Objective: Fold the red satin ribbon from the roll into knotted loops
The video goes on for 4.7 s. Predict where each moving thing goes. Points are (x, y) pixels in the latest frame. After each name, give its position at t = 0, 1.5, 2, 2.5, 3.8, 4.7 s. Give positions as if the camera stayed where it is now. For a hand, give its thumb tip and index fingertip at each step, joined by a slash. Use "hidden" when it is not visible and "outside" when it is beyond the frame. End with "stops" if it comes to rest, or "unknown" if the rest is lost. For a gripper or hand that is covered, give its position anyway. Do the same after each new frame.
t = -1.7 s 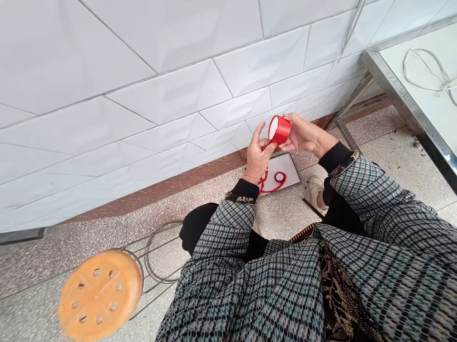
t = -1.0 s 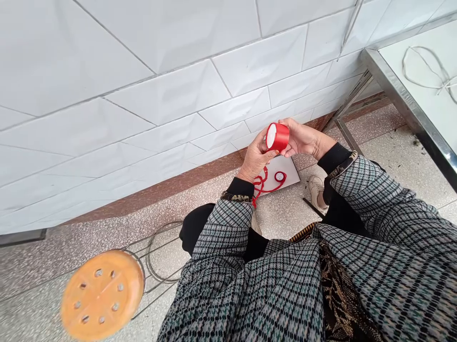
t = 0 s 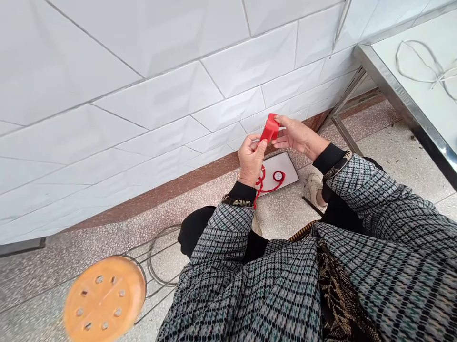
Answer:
red satin ribbon roll: (271, 127) (265, 131) (269, 126) (274, 128) (255, 131) (266, 125)
left hand: (268, 138)/(262, 140) (269, 143)/(262, 127) unknown
right hand: (268, 113)/(270, 124) (263, 110)/(261, 129) (266, 111)/(264, 121) (270, 111)/(272, 128) (256, 140)/(252, 120) (262, 112)/(264, 124)

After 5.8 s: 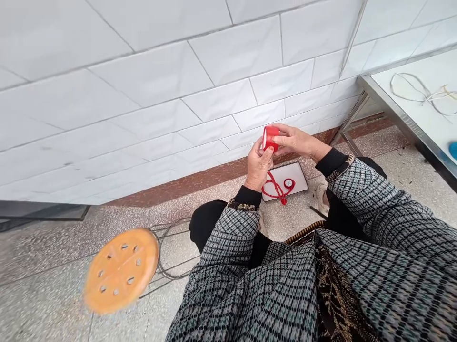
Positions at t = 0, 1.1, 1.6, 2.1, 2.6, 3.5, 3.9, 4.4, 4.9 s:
red satin ribbon roll: (271, 138) (283, 150) (278, 144) (283, 132) (282, 142) (274, 143) (275, 144) (283, 137) (283, 144)
left hand: (274, 144)/(271, 136) (287, 164)/(278, 138) (284, 152)/(281, 144) (283, 150)/(281, 151) (284, 154)/(277, 152) (281, 153)/(276, 139) (282, 152)/(275, 139) (282, 156)/(278, 161) (282, 157)/(277, 139)
right hand: (267, 139)/(265, 133) (278, 137)/(277, 147) (277, 135)/(273, 137) (279, 124)/(277, 127) (279, 130)/(277, 139) (273, 135)/(270, 138) (271, 137)/(270, 137) (280, 126)/(280, 135) (281, 131)/(280, 143)

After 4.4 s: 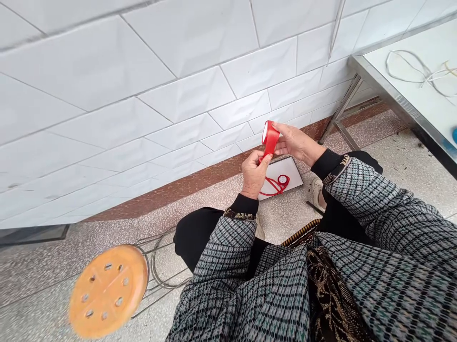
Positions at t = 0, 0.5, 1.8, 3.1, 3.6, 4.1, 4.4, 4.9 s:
red satin ribbon roll: (271, 134) (272, 141) (273, 150) (274, 133) (273, 142) (274, 151) (266, 145) (269, 142)
left hand: (271, 155)/(268, 161) (271, 156)/(264, 136) unknown
right hand: (266, 122)/(267, 131) (267, 127)/(268, 141) (265, 133)/(268, 147) (267, 119)/(271, 134) (268, 125)/(270, 142) (265, 134)/(270, 153) (264, 139)/(261, 138) (263, 137)/(264, 139)

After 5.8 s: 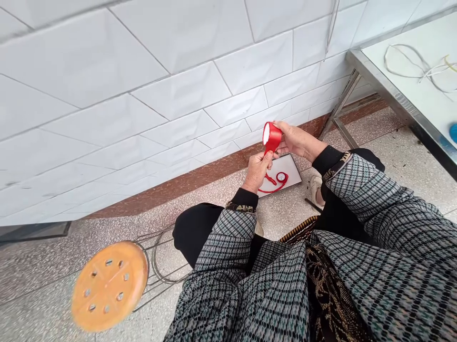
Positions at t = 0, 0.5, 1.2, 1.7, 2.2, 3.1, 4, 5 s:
red satin ribbon roll: (272, 135) (275, 145) (274, 146) (276, 150) (277, 149) (278, 152) (269, 147) (274, 126)
left hand: (273, 149)/(276, 159) (276, 157)/(267, 132) (275, 157)/(268, 131) (280, 161)/(271, 137) (284, 162)/(274, 138) (283, 164)/(276, 142) (278, 157)/(271, 143) (271, 142)/(269, 147)
right hand: (268, 120)/(269, 135) (268, 131)/(268, 142) (268, 131)/(268, 145) (266, 136)/(268, 149) (268, 138)/(267, 151) (272, 137)/(268, 153) (263, 143)/(262, 140) (273, 115)/(273, 123)

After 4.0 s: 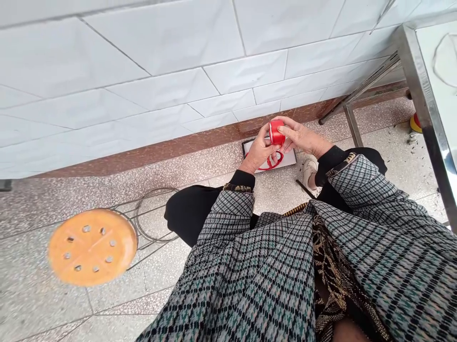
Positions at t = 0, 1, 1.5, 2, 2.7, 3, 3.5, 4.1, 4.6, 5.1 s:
red satin ribbon roll: (277, 132) (289, 109) (290, 105) (293, 105) (285, 122) (284, 131) (276, 120) (339, 69) (426, 71) (373, 63)
left hand: (285, 145)/(277, 125) (283, 129)/(279, 134) (282, 116)/(275, 130) (286, 121)/(280, 129) (283, 135)/(275, 105) (283, 147)/(281, 110) (281, 136)/(274, 106) (281, 133)/(279, 129) unknown
right hand: (273, 127)/(270, 122) (289, 95)/(286, 104) (292, 87)/(285, 97) (296, 92)/(291, 101) (285, 106)/(279, 119) (282, 115)/(277, 132) (280, 118)/(272, 111) (353, 55)/(326, 73) (446, 72)/(419, 78) (375, 63)/(375, 55)

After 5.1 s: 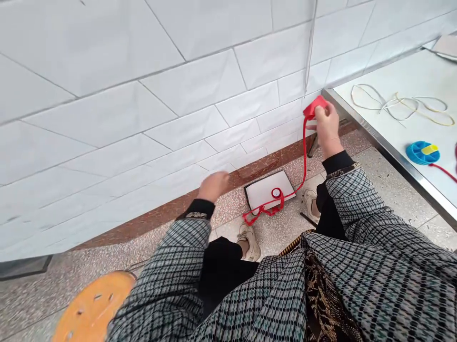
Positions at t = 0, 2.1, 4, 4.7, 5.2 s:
red satin ribbon roll: (315, 106) (306, 105) (267, 142) (271, 156) (259, 148)
right hand: (314, 106)/(316, 101) (302, 110)/(307, 98) (265, 133)/(264, 142) (265, 143)/(266, 158) (259, 157)/(255, 139)

